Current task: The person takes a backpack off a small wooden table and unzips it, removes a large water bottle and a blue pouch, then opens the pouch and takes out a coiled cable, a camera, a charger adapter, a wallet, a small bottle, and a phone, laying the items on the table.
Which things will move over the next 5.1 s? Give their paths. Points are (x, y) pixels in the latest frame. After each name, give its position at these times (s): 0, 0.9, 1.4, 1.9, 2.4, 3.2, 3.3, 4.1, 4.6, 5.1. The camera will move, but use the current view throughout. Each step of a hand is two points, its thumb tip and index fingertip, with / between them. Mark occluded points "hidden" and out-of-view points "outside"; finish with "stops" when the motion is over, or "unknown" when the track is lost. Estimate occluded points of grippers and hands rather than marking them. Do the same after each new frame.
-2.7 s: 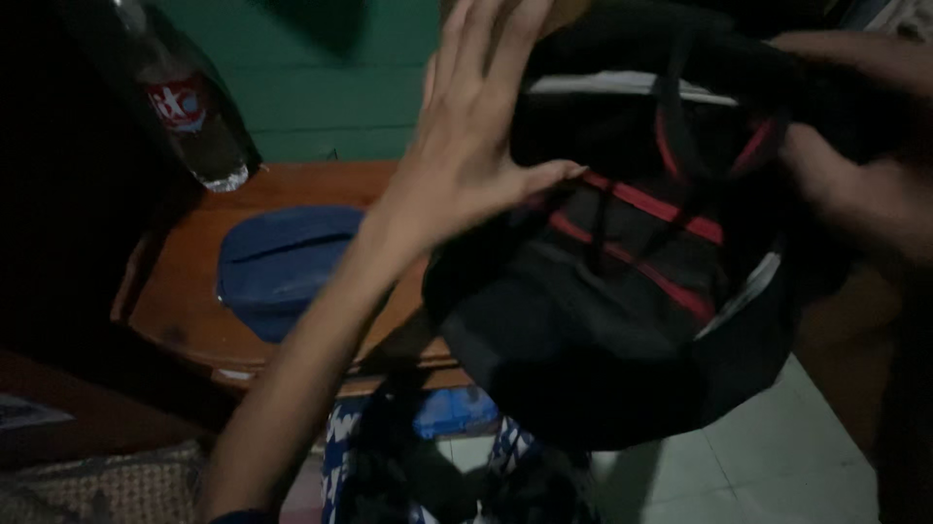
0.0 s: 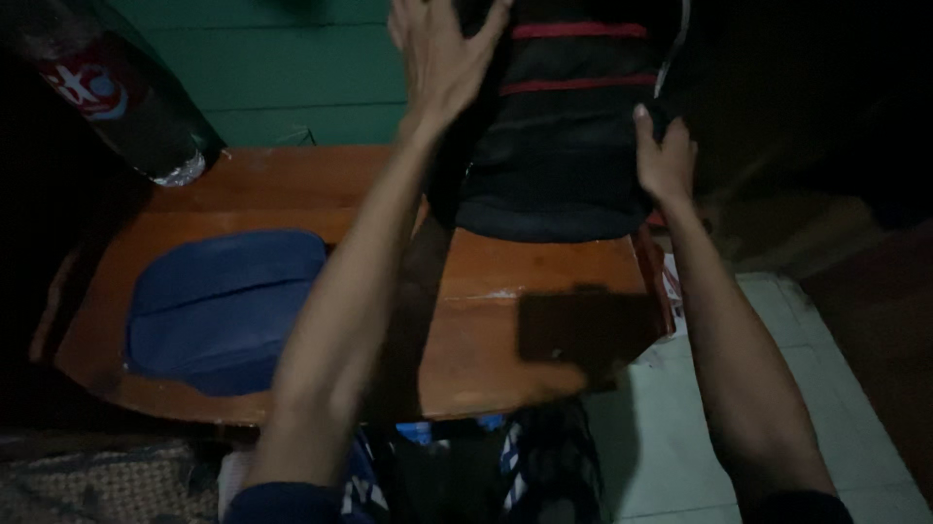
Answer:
black backpack with red stripes: (561, 102) (552, 112) (553, 115) (559, 143) stops
blue zippered pouch: (226, 310) (226, 310) (226, 310) (226, 310) (226, 310) (268, 308) (273, 309) (315, 326) (331, 323) (331, 322)
left hand: (509, 13)/outside (457, 80)/(403, 66) (527, 255)/(525, 203) (512, 301)/(508, 241) (209, 329)/(149, 284) (183, 321)/(214, 289) (199, 332)/(228, 306) (307, 377)/(312, 403) (320, 374)/(311, 371) (289, 359)/(296, 357)
right hand: (638, 103)/(655, 112) (646, 133)/(709, 112) (532, 257)/(553, 204) (529, 268)/(547, 217) (307, 349)/(302, 273) (361, 286)/(333, 260) (379, 271)/(366, 242) (355, 417)/(407, 280) (436, 345)/(448, 304) (425, 364)/(435, 350)

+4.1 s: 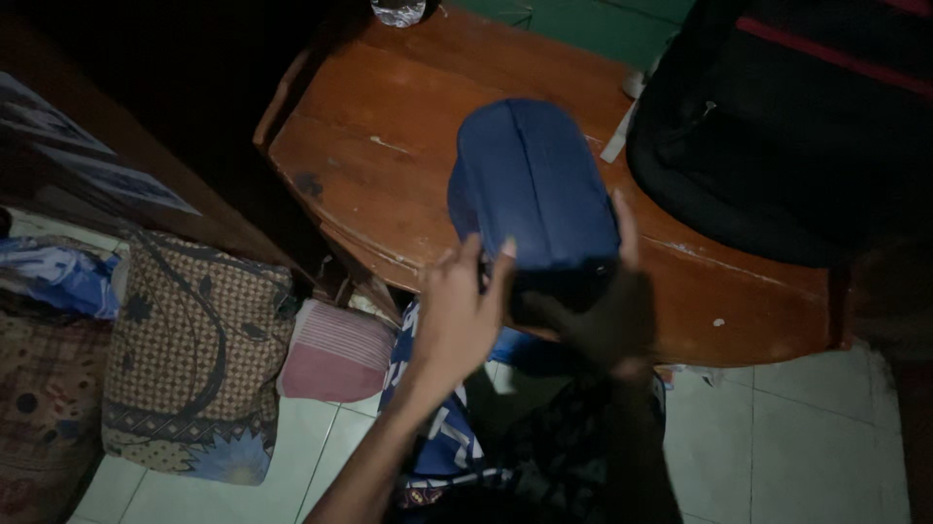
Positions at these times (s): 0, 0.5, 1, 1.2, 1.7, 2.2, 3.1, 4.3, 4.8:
blue zippered pouch: (535, 201) (536, 205) (540, 204) (542, 203) (546, 207) (558, 208) (554, 209) (559, 203) (546, 203)
left hand: (511, 245)/(491, 272) (520, 247)/(496, 243) (492, 223)/(481, 226) (472, 192)/(486, 205) (468, 164)/(492, 172) (470, 172)/(481, 184) (505, 308)/(494, 281) (534, 305)/(536, 273) (532, 303)/(539, 275)
right hand: (521, 301)/(614, 194) (603, 267)/(624, 235) (592, 280)/(602, 271) (547, 302)/(560, 290) (515, 315)/(540, 293) (506, 308)/(543, 288) (531, 308)/(546, 302) (562, 305)/(564, 302) (549, 319)/(571, 302)

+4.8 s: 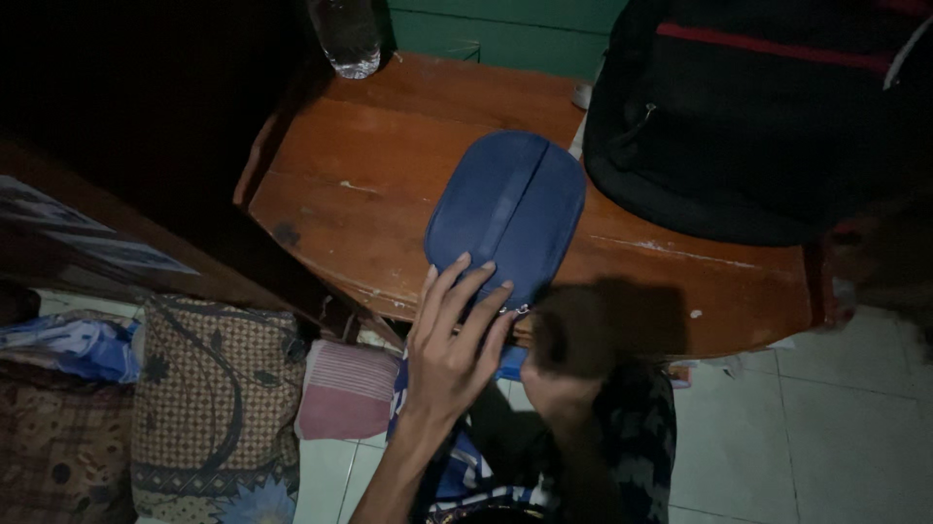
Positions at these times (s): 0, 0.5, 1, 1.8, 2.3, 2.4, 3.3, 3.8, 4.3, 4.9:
blue zippered pouch: (506, 218) (506, 220) (506, 220) (505, 221) (502, 221) (503, 220) (508, 226) (519, 232) (538, 236) (536, 231)
left hand: (505, 313)/(506, 286) (503, 313)/(504, 287) (500, 314)/(502, 290) (496, 317)/(479, 304) (488, 316)/(470, 297) (486, 315)/(472, 298) (459, 293)/(464, 292) (460, 290)/(468, 289) (470, 293)/(477, 290) (498, 312)/(490, 298)
right hand: (534, 327)/(552, 308) (564, 289)/(571, 284) (559, 279)/(565, 275) (561, 286)/(573, 266) (506, 306)/(510, 281) (510, 303)/(510, 282) (530, 300)/(531, 290) (571, 295)/(573, 288) (616, 287)/(615, 286) (557, 334)/(557, 301)

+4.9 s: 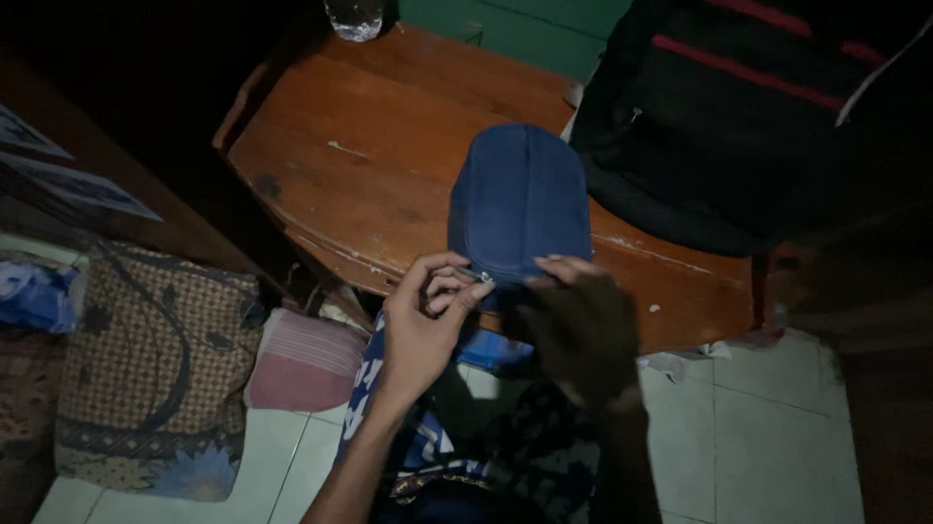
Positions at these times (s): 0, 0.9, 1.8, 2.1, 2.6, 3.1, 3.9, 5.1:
blue zippered pouch: (520, 211) (521, 214) (525, 216) (524, 215) (519, 214) (518, 211) (536, 221) (535, 231)
left hand: (475, 285)/(468, 271) (465, 274)/(463, 268) (468, 263)/(466, 261) (465, 269)/(459, 272) (460, 294)/(459, 285) (462, 291)/(459, 277) (507, 279)/(505, 260) (456, 191)/(455, 183)
right hand: (529, 311)/(533, 280) (513, 282)/(513, 269) (520, 281)/(510, 267) (511, 291)/(516, 280) (489, 300)/(503, 297) (510, 296)/(523, 285) (605, 267)/(597, 261) (544, 308)/(547, 294)

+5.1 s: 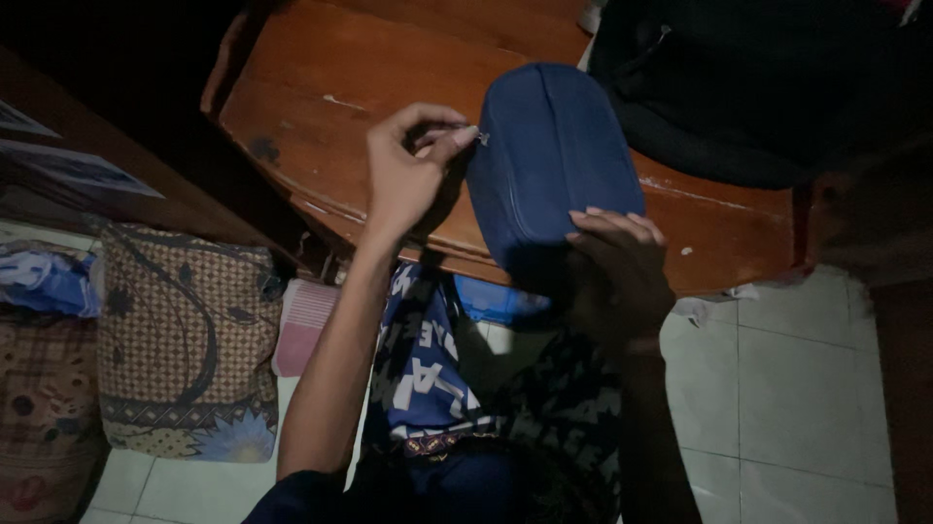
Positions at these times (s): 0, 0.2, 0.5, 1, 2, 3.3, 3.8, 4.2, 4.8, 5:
blue zippered pouch: (554, 170) (554, 168) (567, 165) (618, 163) (621, 173) (616, 180) (619, 179) (622, 178) (618, 180) (619, 185)
left hand: (464, 134)/(463, 125) (472, 134)/(464, 127) (481, 131)/(475, 130) (527, 159)/(522, 156) (533, 220)/(531, 214) (514, 140)/(510, 137) (523, 109)/(521, 104) (513, 110)/(508, 107) (525, 114)/(521, 105) (545, 101)/(543, 93)
right hand: (568, 252)/(571, 236) (545, 263)/(566, 237) (593, 236)/(598, 225) (722, 198)/(709, 198) (610, 241)/(612, 223) (627, 252)/(623, 234) (599, 243)/(610, 225) (521, 216)/(543, 162) (548, 214)/(555, 197) (551, 224)/(559, 208)

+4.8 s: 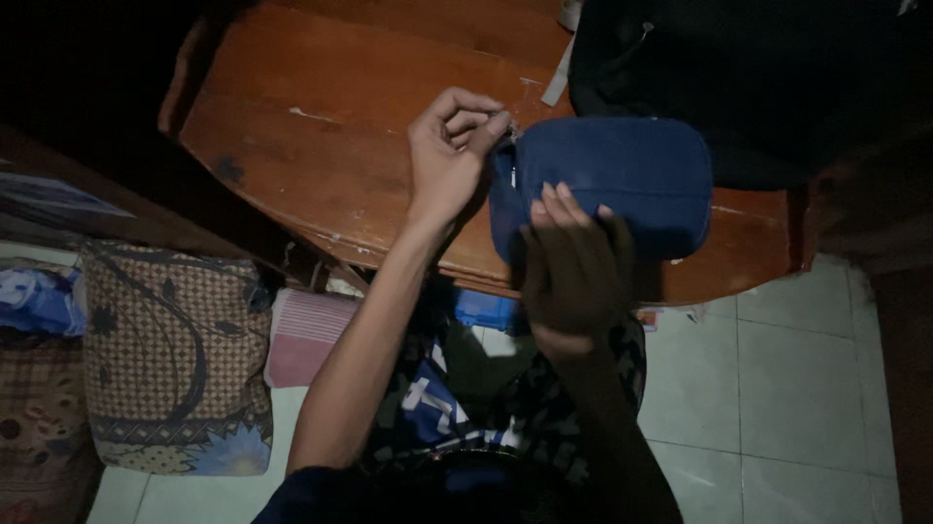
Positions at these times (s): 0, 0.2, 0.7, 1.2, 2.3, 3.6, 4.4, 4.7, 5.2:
blue zippered pouch: (602, 189) (604, 195) (603, 192) (617, 189) (593, 159) (598, 149) (597, 147) (600, 147) (599, 159)
left hand: (504, 120)/(499, 112) (524, 107)/(522, 99) (544, 99)/(545, 81) (509, 153)/(535, 132) (522, 61)/(526, 46) (540, 134)/(523, 81) (540, 22)/outside (536, 24)/outside (553, 33)/outside
right hand: (529, 230)/(536, 211) (532, 241)/(539, 223) (527, 233)/(540, 199) (687, 205)/(721, 163) (682, 116)/(684, 99) (680, 151)/(688, 124) (715, 37)/(709, 24) (712, 44)/(706, 28) (663, 81)/(675, 58)

